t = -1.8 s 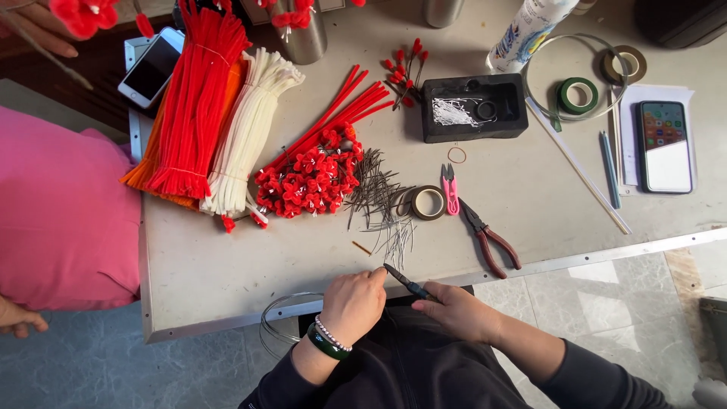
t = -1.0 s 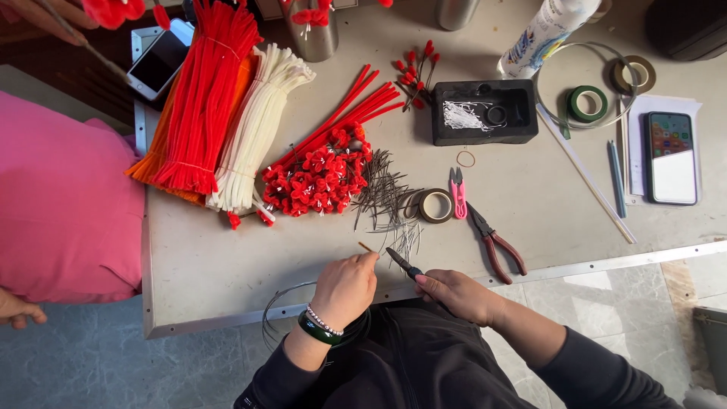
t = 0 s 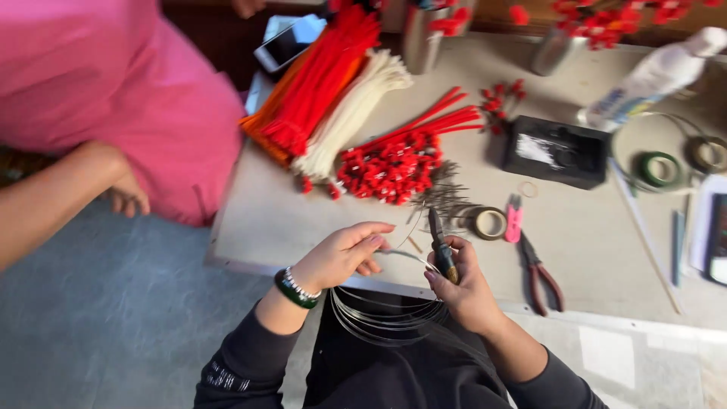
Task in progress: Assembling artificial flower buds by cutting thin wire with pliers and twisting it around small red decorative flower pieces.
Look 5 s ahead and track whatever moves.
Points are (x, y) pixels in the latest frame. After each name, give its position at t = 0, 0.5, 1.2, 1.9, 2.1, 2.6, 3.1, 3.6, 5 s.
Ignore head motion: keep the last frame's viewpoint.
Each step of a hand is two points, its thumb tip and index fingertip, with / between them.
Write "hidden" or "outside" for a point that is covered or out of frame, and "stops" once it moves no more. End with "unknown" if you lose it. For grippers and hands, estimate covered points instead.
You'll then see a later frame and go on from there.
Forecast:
blue-handled wire cutters: (442, 252) (492, 244) (484, 269) (544, 278) stops
loose coil of thin silver wire: (389, 300) (409, 274) (418, 291) (456, 313) (454, 304) (456, 295) (443, 292) (429, 293) (410, 297)
left hand: (380, 239)/(392, 229) (375, 242)/(388, 239) (360, 238)/(381, 238) (398, 246)/(415, 249) (394, 241)/(410, 245) (403, 233)/(403, 206) (420, 243)/(425, 235) (413, 230)/(425, 228) (422, 242)/(421, 237)
right hand: (429, 275)/(440, 246) (489, 260)/(494, 239) (461, 287)/(493, 254) (497, 212)/(478, 179) (491, 217)/(489, 211) (493, 238)/(490, 236) (483, 236)/(479, 235) (509, 269)/(452, 221) (432, 260)/(420, 253)

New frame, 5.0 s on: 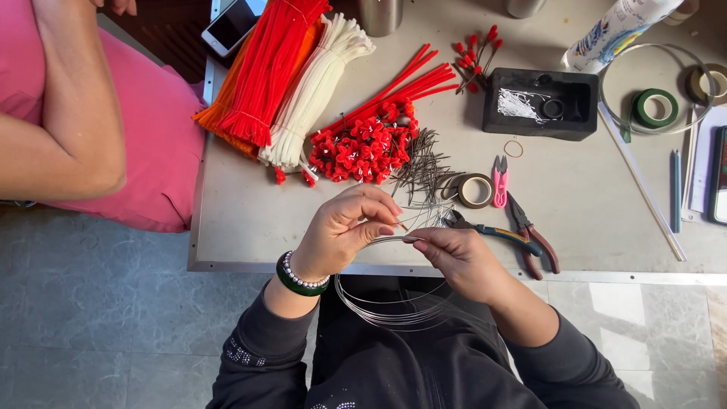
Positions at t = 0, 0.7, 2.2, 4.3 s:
loose coil of thin silver wire: (393, 284) (410, 256) (431, 273) (208, 341)
left hand: (397, 228)/(396, 222) (343, 237)/(373, 235) (344, 243)/(354, 246) (174, 394)/(183, 372)
right hand: (416, 241)/(403, 235) (472, 221)/(458, 216) (485, 215)/(478, 202) (297, 331)/(249, 305)

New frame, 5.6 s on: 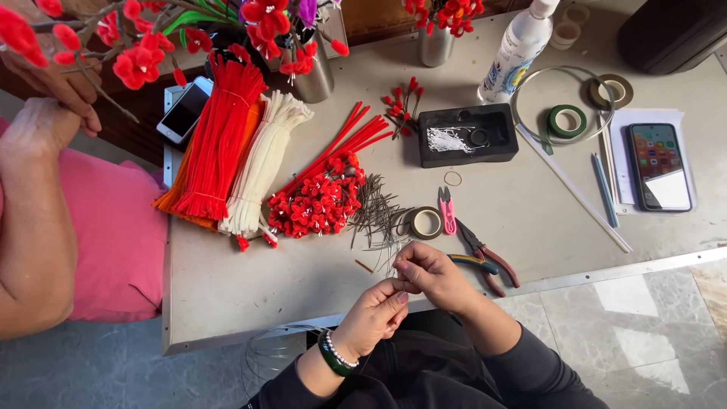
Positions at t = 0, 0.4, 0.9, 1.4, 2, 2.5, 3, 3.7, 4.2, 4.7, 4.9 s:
blue-handled wire cutters: (469, 262) (469, 262) (469, 262) (438, 263) (425, 291) (420, 286) (416, 289) (418, 281) (412, 287) (417, 293) (436, 285)
loose coil of thin silver wire: (282, 359) (289, 356) (276, 360) (269, 370) (269, 368) (266, 370) (269, 368) (270, 364) (293, 344) (300, 348) (303, 350)
left hand: (405, 293)/(417, 293) (400, 295)/(412, 297) (374, 285)/(379, 260) (368, 288)/(382, 274) (391, 286)/(401, 274) (391, 285)/(399, 274) (393, 291)/(393, 299) (385, 286)/(394, 277) (386, 283)/(393, 283) (397, 289)/(395, 296) (407, 306)/(406, 281)
right hand: (401, 264)/(403, 271) (407, 242)/(412, 249) (433, 306)/(470, 275) (454, 285)/(468, 281) (449, 303)/(462, 324) (441, 301)/(450, 321) (430, 299)/(449, 327) (432, 283)/(437, 314) (432, 300)/(434, 315) (442, 308)/(457, 323) (466, 291)/(465, 305)

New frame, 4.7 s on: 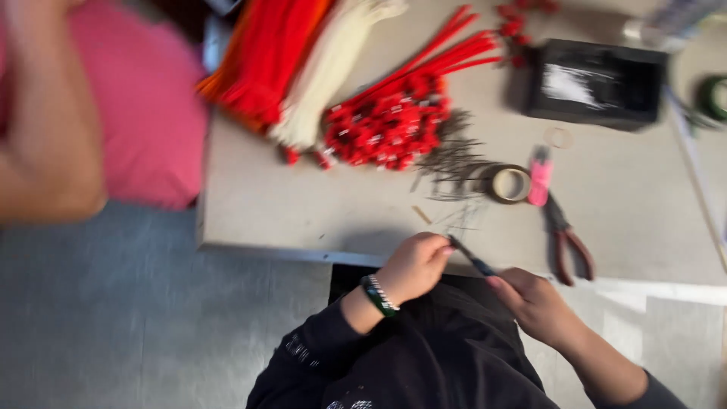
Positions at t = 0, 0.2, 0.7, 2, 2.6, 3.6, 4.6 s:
blue-handled wire cutters: (480, 266) (505, 257) (501, 249) (464, 259) (463, 259) (465, 266) (469, 260)
left hand: (449, 251)/(444, 257) (454, 270)/(459, 243) (440, 258)/(454, 244) (439, 249)/(438, 260) (434, 243)/(443, 242) (428, 246)/(439, 246) (424, 243)/(436, 245)
right hand: (491, 280)/(501, 298) (519, 268)/(510, 280) (520, 258)/(507, 273) (463, 265)/(478, 298) (462, 267)/(464, 289) (463, 279)/(467, 295) (467, 264)/(476, 296)

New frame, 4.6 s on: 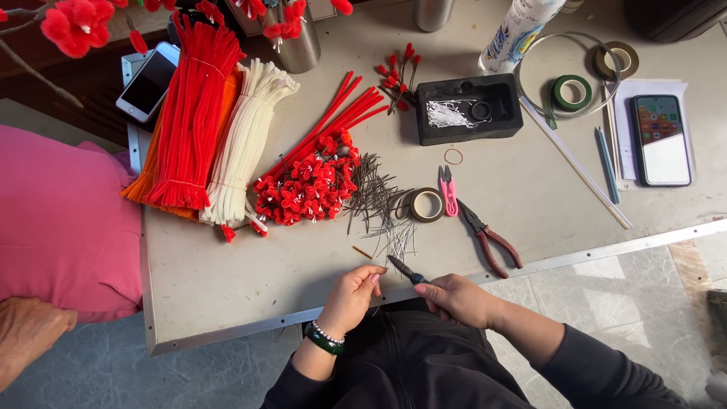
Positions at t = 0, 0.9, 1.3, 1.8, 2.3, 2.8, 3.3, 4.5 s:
right hand: (415, 283)/(433, 310) (424, 272)/(429, 296) (411, 293)/(437, 307) (411, 288)/(437, 308) (412, 292)/(439, 302) (414, 289)/(424, 303) (426, 275)/(431, 298) (415, 285)/(423, 297)

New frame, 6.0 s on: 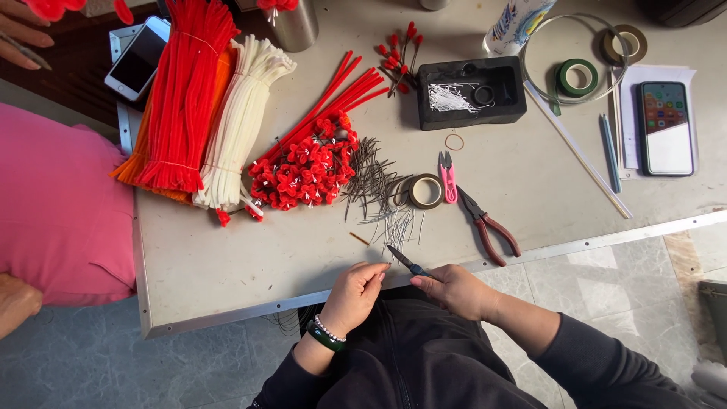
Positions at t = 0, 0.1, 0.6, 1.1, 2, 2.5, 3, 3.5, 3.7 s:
right hand: (413, 277)/(431, 304) (411, 280)/(434, 300) (412, 278)/(425, 298) (419, 273)/(426, 291) (412, 284)/(429, 300) (422, 276)/(428, 298) (413, 280)/(436, 302) (419, 266)/(428, 296) (417, 271)/(419, 294)

